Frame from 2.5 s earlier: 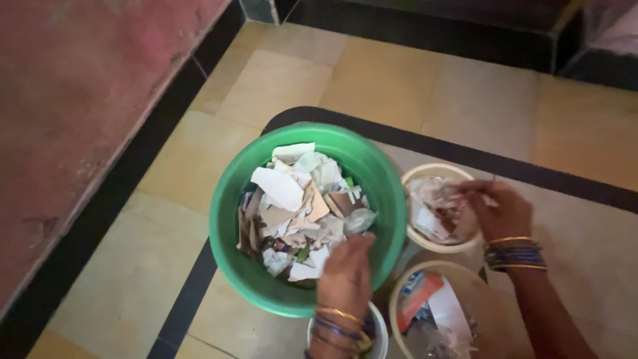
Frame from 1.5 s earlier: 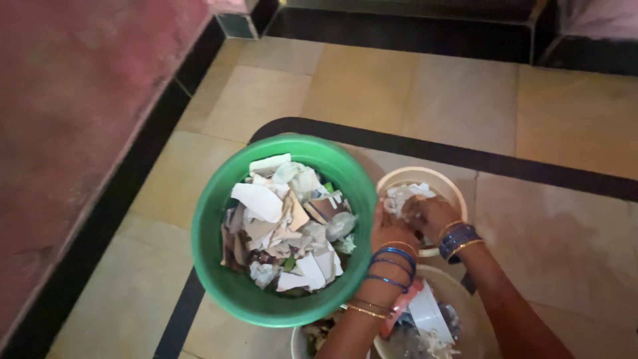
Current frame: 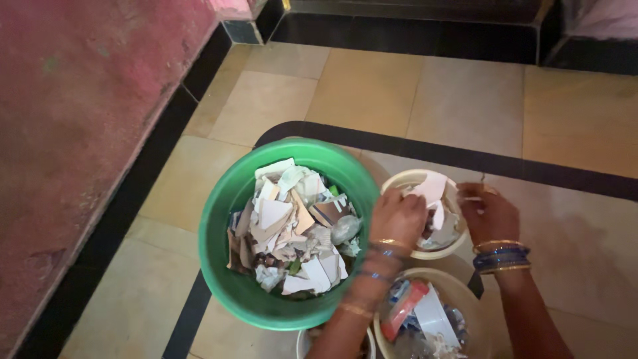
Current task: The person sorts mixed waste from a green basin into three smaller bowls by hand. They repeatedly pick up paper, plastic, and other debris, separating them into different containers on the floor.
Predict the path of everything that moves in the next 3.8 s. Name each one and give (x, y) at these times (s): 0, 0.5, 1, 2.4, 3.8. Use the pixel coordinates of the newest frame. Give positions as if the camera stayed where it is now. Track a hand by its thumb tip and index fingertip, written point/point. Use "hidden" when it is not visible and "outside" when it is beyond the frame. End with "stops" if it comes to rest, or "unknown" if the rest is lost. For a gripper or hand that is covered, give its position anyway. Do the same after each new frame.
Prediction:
rounded white paper piece: (430, 189) (421, 194) (418, 195) (415, 198) (392, 190)
small rectangular cardboard piece: (272, 213) (272, 213) (272, 213) (267, 195) (335, 234)
left hand: (422, 217)/(420, 209) (401, 220)/(403, 208) (261, 214)/(258, 201) (268, 213)/(272, 203) (310, 281)/(321, 248)
right hand: (460, 201)/(459, 191) (418, 228)/(421, 206) (417, 234)/(431, 219) (438, 212)/(440, 206) (356, 244)/(356, 233)

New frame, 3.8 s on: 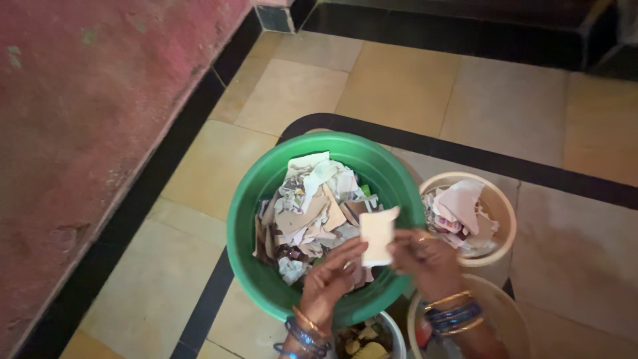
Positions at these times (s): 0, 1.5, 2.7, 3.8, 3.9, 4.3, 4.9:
small rectangular cardboard piece: (378, 236) (462, 214) hidden hidden hidden hidden hidden
long tan cardboard strip: hidden hidden (448, 210) (468, 217) stops
crumpled white plastic wrapper: (320, 176) (320, 176) (320, 176) (320, 176) (317, 179) (350, 167) (370, 287)
left hand: (347, 282)/(360, 249) (345, 286)/(349, 280) (347, 281)/(347, 276) (377, 290)/(379, 285) (374, 289)/(377, 285) (373, 286)/(374, 270) (371, 290)/(363, 281)
right hand: (394, 247)/(393, 236) (312, 212)/(313, 210) (483, 198)/(484, 188) (364, 199)/(350, 188) (331, 195)/(321, 191) (358, 177)/(361, 166) (378, 307)/(377, 286)

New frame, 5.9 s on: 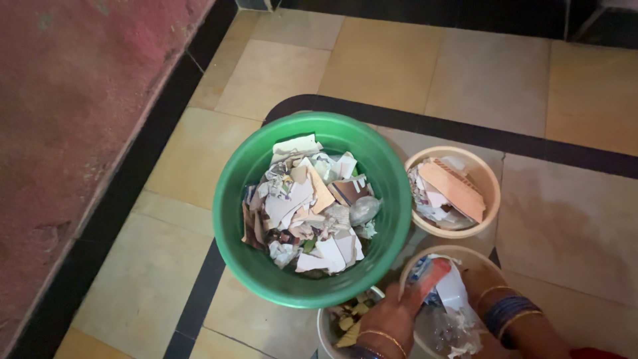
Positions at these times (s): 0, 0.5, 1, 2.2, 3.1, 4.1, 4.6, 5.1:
translucent plastic scrap: (325, 167) (325, 167) (319, 165) (473, 274) hidden hidden hidden hidden
crumpled printed paper sheet: (336, 219) (336, 219) (336, 219) (336, 219) (336, 219) (307, 218) (342, 248) (443, 183)
left hand: (407, 313)/(416, 288) (409, 318)/(420, 290) (407, 305)/(411, 292) (406, 293)/(413, 285) (413, 299)/(418, 290) (272, 250)/(274, 243) (329, 249)/(317, 237) (333, 256)/(329, 231)
right hand: (470, 280)/(463, 276) (477, 276)/(473, 264) (327, 177)/(322, 172) (480, 287)/(475, 272) (456, 250)/(467, 247) (320, 222)/(321, 223) (357, 230)/(348, 213) (449, 200)/(467, 175)

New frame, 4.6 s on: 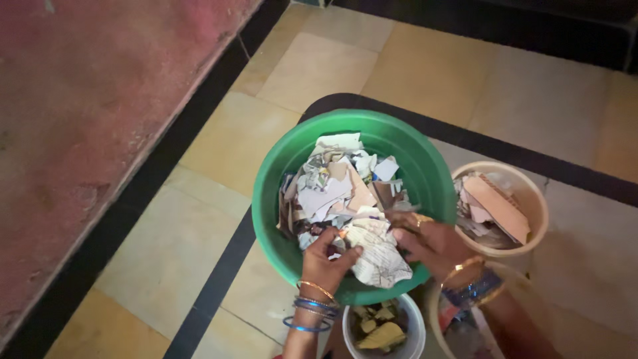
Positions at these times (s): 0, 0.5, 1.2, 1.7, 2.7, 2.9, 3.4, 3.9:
crumpled printed paper sheet: (377, 251) (483, 200) (468, 203) (488, 203) stops
small dark bottle with green label: hidden hidden hidden hidden (355, 232) (356, 238) (424, 250) (518, 295)
left hand: (362, 250)/(351, 236) (369, 258)/(367, 232) (319, 247)/(325, 232) (296, 239)/(300, 225) (337, 248)/(333, 217) (350, 260)/(351, 229) (379, 266)/(372, 231) (400, 282)/(408, 267)
right hand: (399, 234)/(388, 217) (488, 218)/(509, 196) (478, 234)/(473, 199) (405, 208)/(398, 201) (374, 218)/(372, 214) (373, 221)/(382, 215) (437, 278)/(429, 248) (507, 312)/(512, 302)

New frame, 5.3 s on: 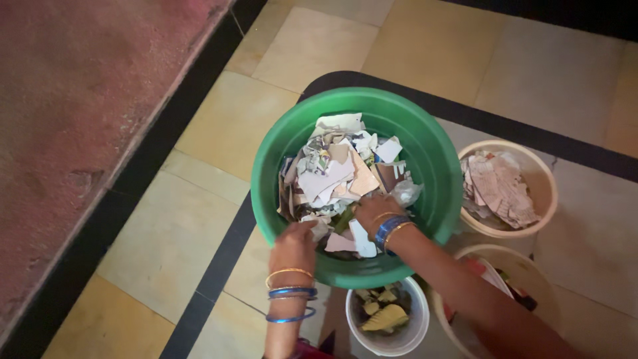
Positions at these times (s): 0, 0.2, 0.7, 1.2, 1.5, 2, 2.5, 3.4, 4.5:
white rectangular card piece: (341, 242) (341, 242) (340, 237) (445, 188) (497, 190) (490, 189) (517, 180) stops
brown torn cardboard piece: hidden hidden hidden hidden hidden hidden (375, 230) (361, 236) (516, 194)
left hand: (309, 234)/(315, 221) (330, 237)/(334, 216) (317, 233)/(325, 214) (322, 231)/(326, 215) (325, 234)/(329, 218) (336, 241)/(339, 225) (337, 244)/(341, 236) (335, 244)/(341, 234) (340, 236)/(336, 223)
right hand: (370, 223)/(362, 213) (372, 226)/(373, 223) (350, 245)/(350, 220) (465, 182)/(459, 176) (520, 193)/(526, 173) (486, 211)/(488, 193) (400, 209)/(396, 207) (384, 244)/(368, 225) (536, 179)/(543, 167)

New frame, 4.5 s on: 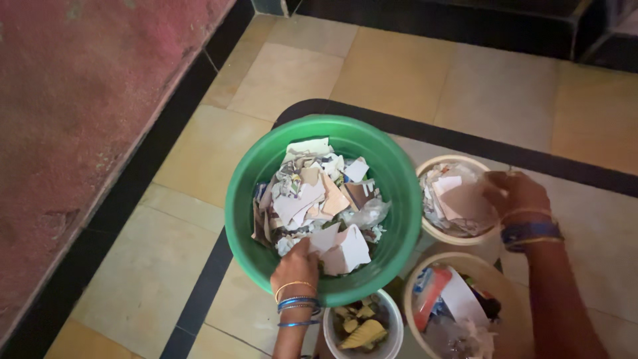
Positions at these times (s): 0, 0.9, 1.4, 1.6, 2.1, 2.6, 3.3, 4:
white square cardboard piece: (325, 237) (347, 232) (451, 198) (455, 201) (455, 201) (455, 201) hidden hidden
jagged white card piece: (353, 247) (353, 247) (353, 247) (353, 247) (349, 251) (360, 223) (455, 187) (451, 191)
left hand: (311, 255)/(307, 242) (325, 254)/(314, 236) (319, 258)/(316, 248) (315, 256)/(313, 245) (306, 255)/(313, 247) (316, 253)/(312, 239) (451, 254)/(440, 215) (461, 240)/(463, 216)
right hand: (483, 186)/(487, 175) (369, 240)/(374, 249) (475, 198)/(474, 226) (470, 204)/(461, 224) (354, 238)/(348, 225) (384, 213)/(391, 213) (463, 213)/(457, 198) (467, 216)/(463, 210)

